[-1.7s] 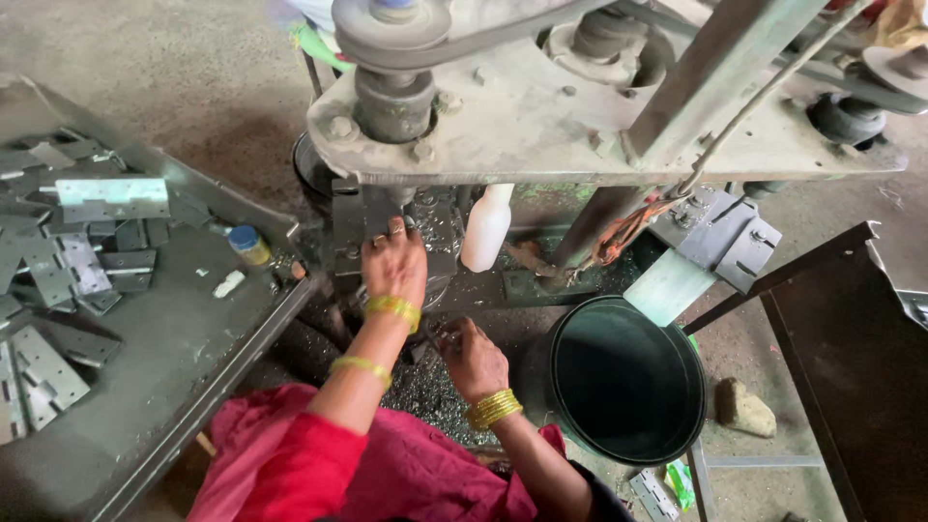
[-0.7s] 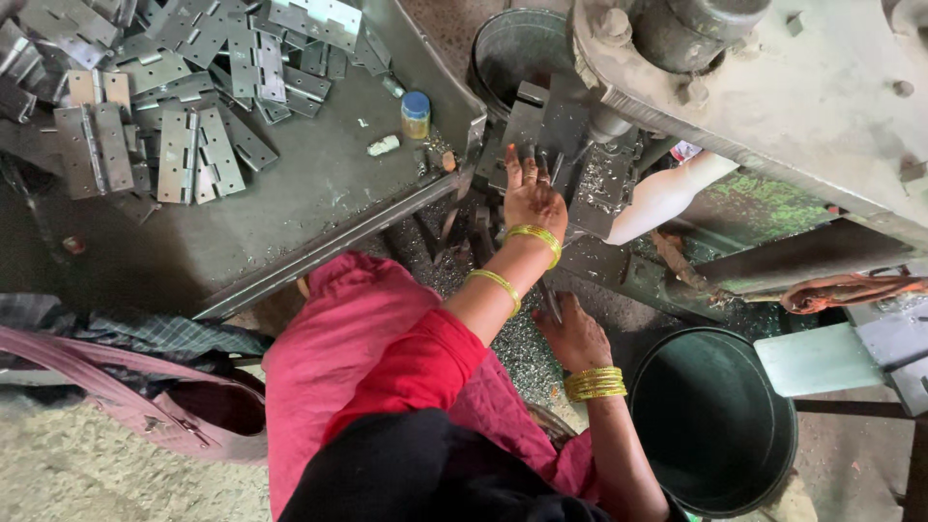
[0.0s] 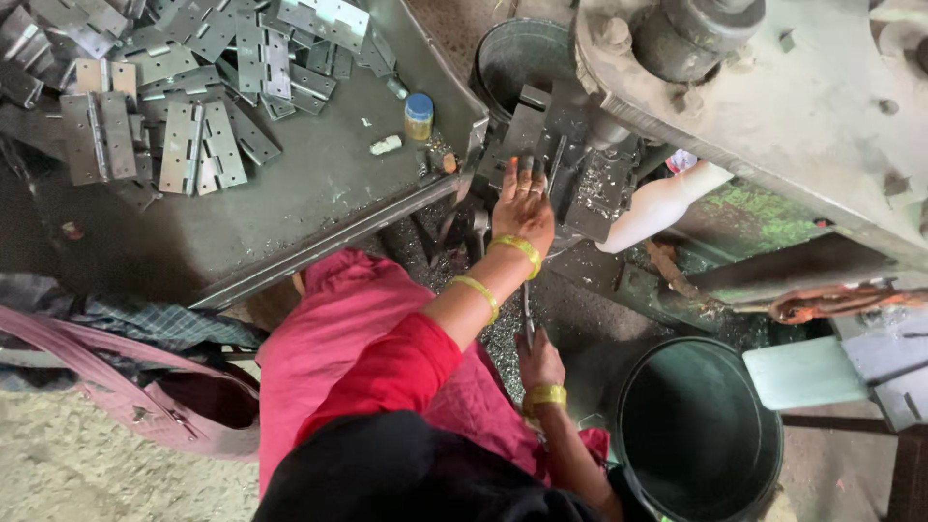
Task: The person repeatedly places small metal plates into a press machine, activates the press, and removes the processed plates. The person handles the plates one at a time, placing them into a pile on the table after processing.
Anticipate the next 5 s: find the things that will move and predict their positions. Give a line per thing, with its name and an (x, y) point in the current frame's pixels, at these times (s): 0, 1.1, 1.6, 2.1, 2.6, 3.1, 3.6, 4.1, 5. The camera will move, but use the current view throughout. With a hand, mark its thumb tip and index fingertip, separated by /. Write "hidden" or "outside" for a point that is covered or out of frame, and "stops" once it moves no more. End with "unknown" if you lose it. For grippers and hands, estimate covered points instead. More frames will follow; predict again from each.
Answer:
steel hinge plate: (191, 146) (191, 146) (236, 187) (239, 219) (463, 261) (498, 272) (545, 180) (561, 157) (554, 160)
metal press lever handle: (528, 322) (528, 333) (522, 329) (580, 318) (634, 313) (634, 313) (552, 301) (526, 328) (523, 337)
left hand: (547, 207)/(543, 184) (475, 212)/(485, 182) (298, 208)/(246, 177) (261, 242)/(234, 220) (431, 268)/(428, 250) (463, 259)/(464, 248) (517, 259)/(518, 248) (523, 217)/(522, 208) (540, 206)/(541, 178)
right hand: (525, 336)/(540, 333) (555, 345)/(573, 331) (578, 314)/(585, 307) (516, 301)/(529, 294) (422, 312)/(458, 260) (489, 309)/(526, 265) (555, 304)/(557, 305) (520, 354)/(537, 352) (515, 353)/(535, 342)

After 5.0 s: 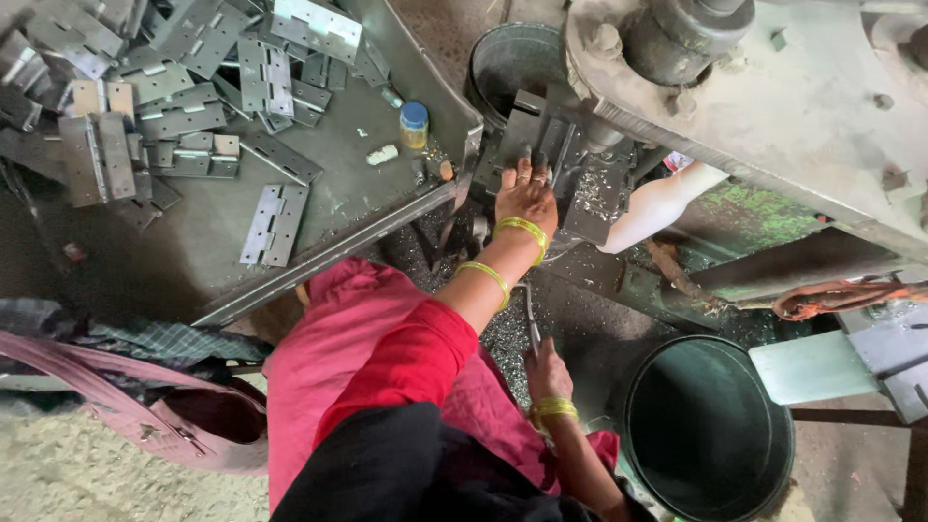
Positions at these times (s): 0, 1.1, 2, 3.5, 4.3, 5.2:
steel hinge plate: (557, 145) (509, 166) (528, 199) (557, 151) (568, 124) hidden
steel hinge plate: (274, 225) (274, 225) (274, 225) (274, 225) (274, 225) (254, 205)
metal press lever handle: (532, 328) (556, 316) (565, 305) (538, 319) (545, 297) (530, 343)
left hand: (543, 194)/(543, 165) (510, 217)/(494, 180) (521, 239)/(511, 211) (539, 205)/(528, 188) (551, 174)/(548, 150) (291, 192)/(293, 192)
right hand: (525, 344)/(544, 332) (514, 331)/(534, 317) (512, 312)/(544, 293) (520, 335)/(540, 344) (544, 318)/(561, 313) (580, 288)/(596, 280)

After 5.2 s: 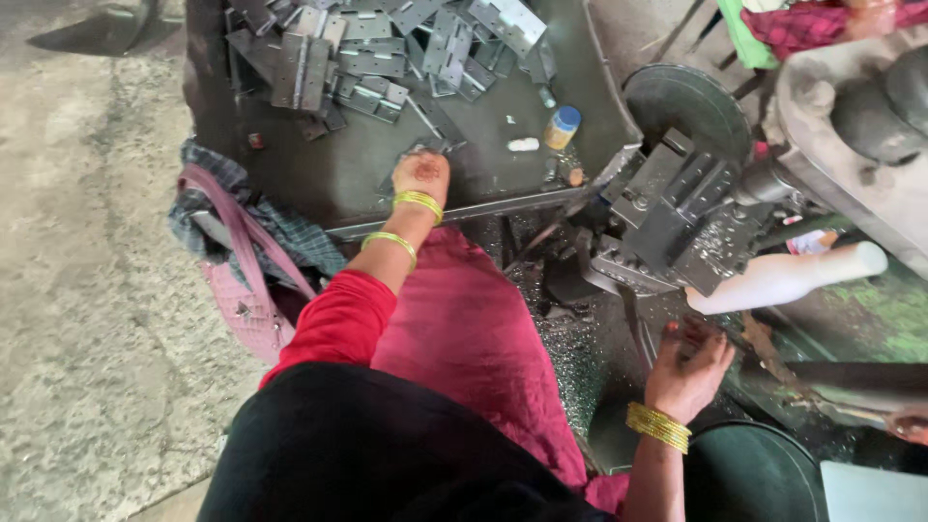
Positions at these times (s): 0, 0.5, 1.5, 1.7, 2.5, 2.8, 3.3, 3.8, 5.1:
steel hinge plate: (416, 157) (693, 186) (695, 171) (698, 179) (706, 172) (711, 155) (688, 233) (682, 204) (693, 163)
metal press lever handle: (642, 336) (627, 325) (595, 343) (613, 338) (609, 340) (593, 346) (626, 333) (626, 330) (597, 340)
left hand: (424, 161)/(424, 163) (644, 244)/(641, 231) (654, 233)/(653, 213) (649, 224)/(646, 215) (658, 209)/(660, 194) (673, 201)/(674, 181) (636, 249)/(657, 231) (629, 255)/(632, 236) (651, 206)/(655, 173)
right hand: (670, 324)/(689, 321) (632, 332)/(649, 325) (587, 350)/(601, 360) (594, 359)/(609, 364) (589, 361)/(603, 370) (577, 353)/(590, 362) (650, 328)/(656, 322) (609, 336)/(635, 330) (584, 347)/(600, 352)

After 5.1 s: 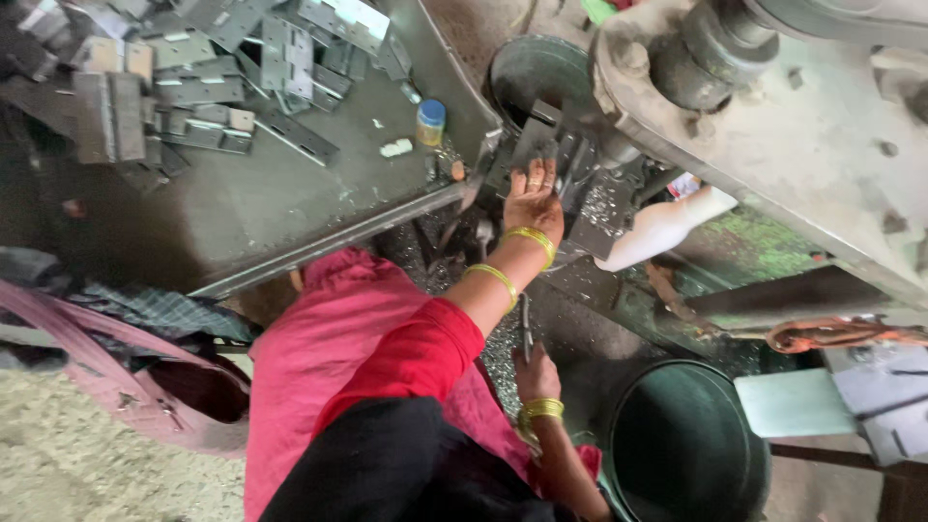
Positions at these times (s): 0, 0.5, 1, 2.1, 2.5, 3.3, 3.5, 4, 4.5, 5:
steel hinge plate: (571, 157) (588, 168) hidden hidden hidden hidden hidden hidden hidden hidden
steel hinge plate: (297, 139) (297, 139) (298, 169) (512, 273) (565, 192) (579, 181) (579, 170) (572, 179) (573, 162) (559, 212)
metal press lever handle: (526, 334) (533, 350) (547, 333) (547, 318) (547, 313) (534, 339) (525, 342) (536, 338) (536, 333) (548, 350)
left hand: (548, 196)/(547, 162) (560, 191)/(560, 166) (290, 209)/(307, 175) (489, 260)/(492, 236) (537, 270)/(555, 247) (536, 241)/(539, 235) (533, 244)/(536, 232) (543, 230)/(544, 209) (543, 216)/(547, 191) (538, 253)/(544, 222)
right hand: (515, 343)/(532, 344) (513, 366)/(531, 370) (566, 339)/(575, 328) (535, 292)/(563, 253) (562, 338)/(564, 329) (520, 358)/(535, 361) (521, 360)/(535, 362) (525, 359)/(536, 360) (523, 358)/(537, 359) (565, 345)/(587, 326)

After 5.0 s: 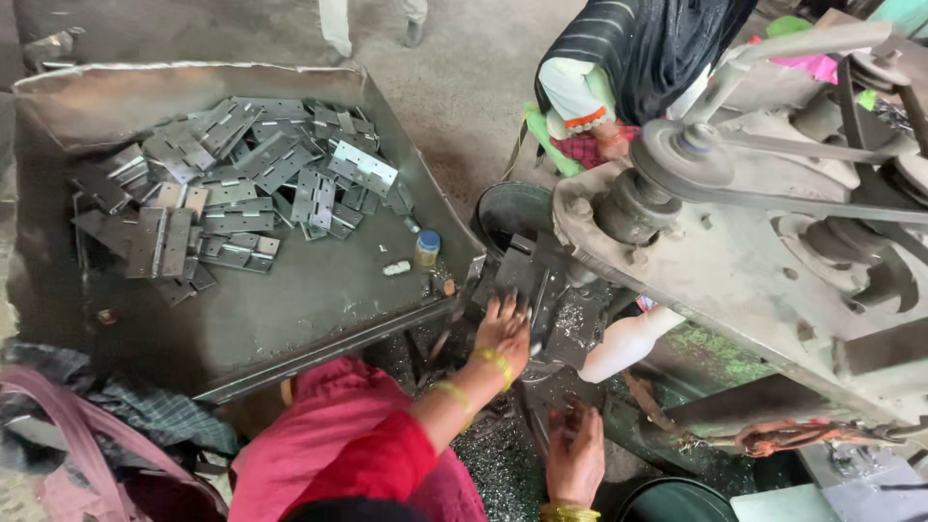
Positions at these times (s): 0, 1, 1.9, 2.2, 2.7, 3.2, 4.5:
steel hinge plate: (539, 297) (549, 285) (551, 279) (555, 279) (595, 302) (572, 263) hidden
steel hinge plate: (160, 242) (160, 242) (160, 242) (160, 242) (160, 242) (160, 242) (202, 275)
metal press lever handle: (536, 428) (528, 412) (528, 427) (532, 435) (560, 466) (540, 437) (565, 397)
left hand: (524, 335)/(529, 307) (527, 331)/(529, 311) (532, 311)/(533, 287) (534, 304)/(534, 276) (571, 321)/(568, 299) (550, 283)/(552, 255) (269, 285)/(262, 266)
right hand: (552, 422)/(572, 404) (522, 432)/(540, 431) (517, 449)/(531, 450) (520, 453)/(531, 458) (541, 468)/(558, 468) (527, 445)/(544, 447) (587, 380)/(596, 382)

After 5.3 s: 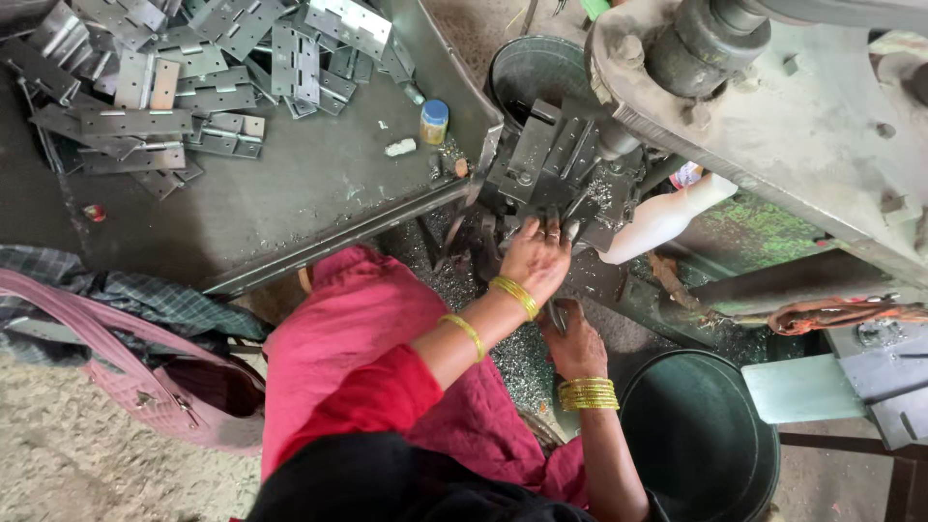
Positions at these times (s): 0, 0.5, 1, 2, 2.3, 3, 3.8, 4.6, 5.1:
steel hinge plate: (568, 186) (575, 160) (580, 137) (565, 148) (562, 127) (546, 238) (573, 167) (570, 151) (573, 139)
metal press lever handle: (555, 313) (558, 312) (548, 326) (558, 319) (543, 325) (554, 334) (547, 306) (550, 310) (534, 327)
left hand: (557, 249)/(559, 231) (544, 236)/(543, 211) (543, 219)/(555, 192) (558, 188)/(559, 166) (565, 173)/(562, 152) (531, 260)/(542, 240) (547, 219)/(547, 194) (552, 212)/(550, 196) (559, 192)/(558, 166)
right hand: (543, 321)/(560, 310) (535, 319)/(561, 302) (534, 333)/(548, 340) (541, 344)/(553, 347) (534, 340)/(546, 339) (572, 322)/(581, 309) (537, 321)/(557, 309) (533, 338)/(545, 343) (530, 333)/(544, 337)

